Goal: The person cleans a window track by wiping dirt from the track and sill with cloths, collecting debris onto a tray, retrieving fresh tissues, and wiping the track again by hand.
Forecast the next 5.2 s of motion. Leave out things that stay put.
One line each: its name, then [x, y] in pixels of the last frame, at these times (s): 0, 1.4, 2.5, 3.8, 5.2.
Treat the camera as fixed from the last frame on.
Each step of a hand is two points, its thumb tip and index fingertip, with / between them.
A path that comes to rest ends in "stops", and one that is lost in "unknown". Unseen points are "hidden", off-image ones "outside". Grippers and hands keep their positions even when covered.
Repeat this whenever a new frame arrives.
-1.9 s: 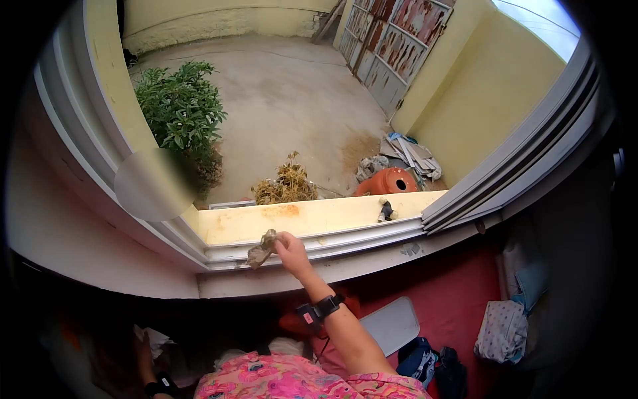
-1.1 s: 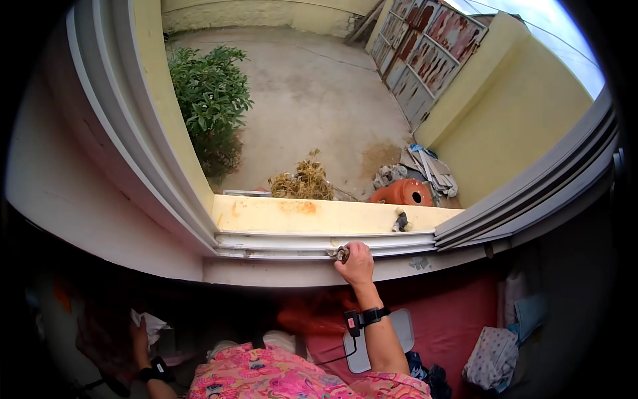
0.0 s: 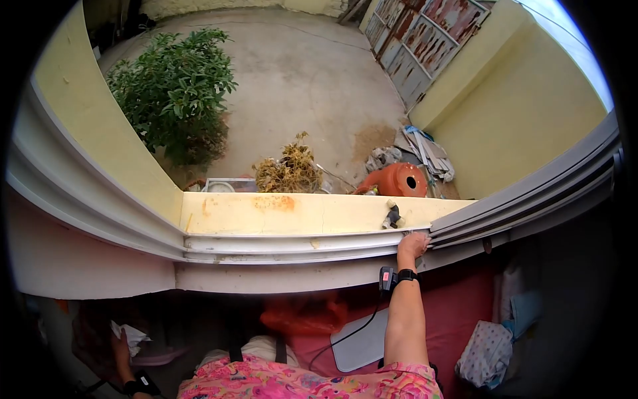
dirty crumpled gray wipe: [425, 235] hidden hidden hidden [224, 243]
white tissue: [131, 337] [132, 337] [133, 319] [134, 324] [138, 363]
left hand: [122, 330]/[112, 323] [124, 330]/[114, 321] [125, 312]/[116, 301] [126, 317]/[118, 306] [127, 359]/[125, 356]
right hand: [410, 237]/[412, 237] [418, 235]/[422, 235] [429, 230]/[428, 230] [260, 249]/[261, 248] [231, 251]/[225, 249]

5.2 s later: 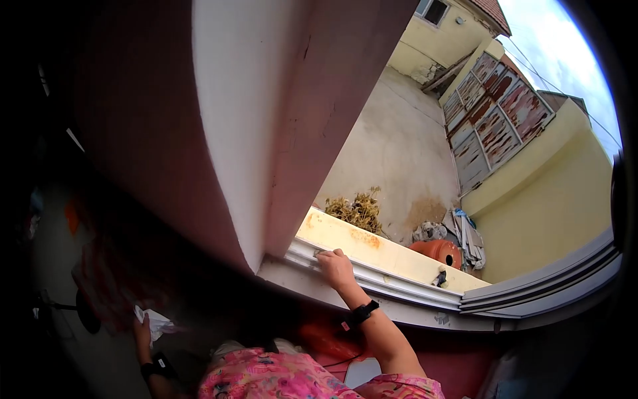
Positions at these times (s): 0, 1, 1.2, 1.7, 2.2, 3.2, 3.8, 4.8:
dirty crumpled gray wipe: [319, 254] [339, 261] [367, 264] [459, 297] [460, 300] hidden hidden hidden
white tissue: [155, 323] [156, 326] [157, 322] [160, 306] [165, 300] [177, 296] [172, 288] [168, 300]
left hand: [145, 314]/[143, 310] [147, 319]/[141, 312] [148, 313]/[142, 306] [157, 296]/[148, 285] [162, 288]/[152, 276] [175, 286]/[167, 274] [171, 278]/[163, 266] [165, 292]/[158, 280]
right hand: [323, 262]/[317, 259] [347, 265]/[343, 263] [376, 269]/[374, 265] [457, 300]/[459, 298] [449, 297]/[447, 298] [450, 294]/[448, 296] [366, 273]/[365, 275] [456, 307]/[458, 306]

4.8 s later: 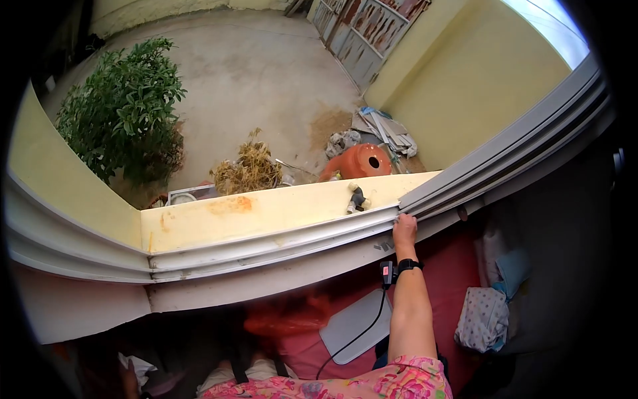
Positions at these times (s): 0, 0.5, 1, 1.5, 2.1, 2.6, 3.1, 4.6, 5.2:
dirty crumpled gray wipe: hidden hidden [218, 263] [373, 225] [395, 223] [302, 248] [189, 268] [188, 266] [165, 270]
white tissue: [138, 367] [141, 369] [135, 362] [144, 371] [141, 370] [141, 370] [138, 371] [157, 385] [156, 391]
left hand: [129, 362]/[120, 355] [133, 363]/[124, 357] [125, 355]/[117, 348] [134, 364]/[128, 361] [131, 363]/[126, 360] [131, 366]/[124, 361] [130, 367]/[126, 364] [148, 383]/[141, 379] [147, 389]/[140, 385]
right hand: [396, 222]/[399, 220] [367, 229]/[370, 233] [222, 263]/[224, 261] [372, 226]/[375, 223] [373, 227]/[374, 229] [254, 262]/[260, 266] [192, 271]/[196, 271] [196, 267]/[194, 261] [172, 273]/[172, 273]

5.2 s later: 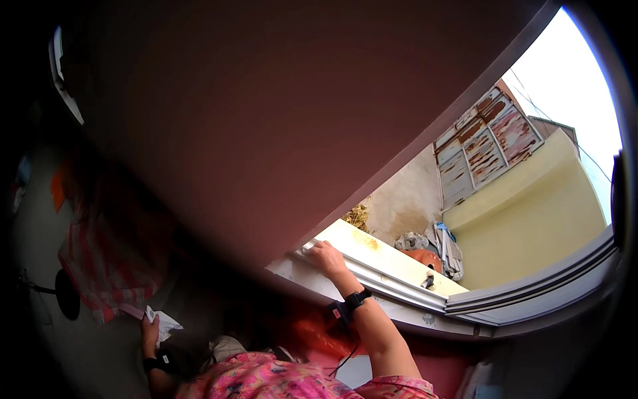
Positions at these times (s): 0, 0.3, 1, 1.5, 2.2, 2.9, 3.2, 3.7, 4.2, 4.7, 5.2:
dirty crumpled gray wipe: [305, 250] hidden hidden hidden hidden [311, 256] [302, 251] [311, 257] [319, 264] [328, 271] [320, 262]
white tissue: [162, 324] [161, 328] [153, 328] [150, 342] [152, 351] [156, 343] [156, 345] [155, 350] [154, 347] [155, 338] [155, 342]
left hand: [156, 317]/[149, 308] [154, 320]/[148, 311] [146, 322]/[138, 313] [142, 335]/[134, 328] [143, 342]/[135, 336] [147, 336]/[137, 329] [147, 339]/[138, 332] [146, 343]/[136, 336] [146, 341]/[137, 334] [147, 332]/[140, 326] [146, 334]/[139, 326]
right hand: [311, 256]/[309, 256] [314, 257]/[312, 258] [312, 258]/[312, 258] [316, 263]/[321, 263] [321, 267]/[318, 264] [319, 260]/[311, 257] [308, 254]/[301, 251] [328, 265]/[321, 263] [324, 273]/[322, 271] [336, 275]/[336, 272] [330, 267]/[325, 263]

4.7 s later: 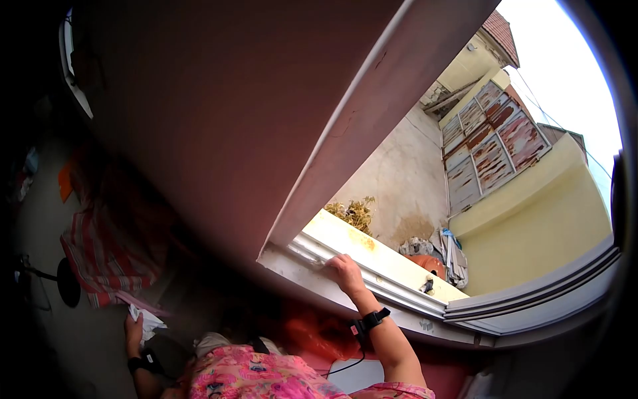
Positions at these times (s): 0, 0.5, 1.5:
right hand: [327, 269]/[327, 267] [322, 261]/[317, 257] [322, 262]/[322, 260]

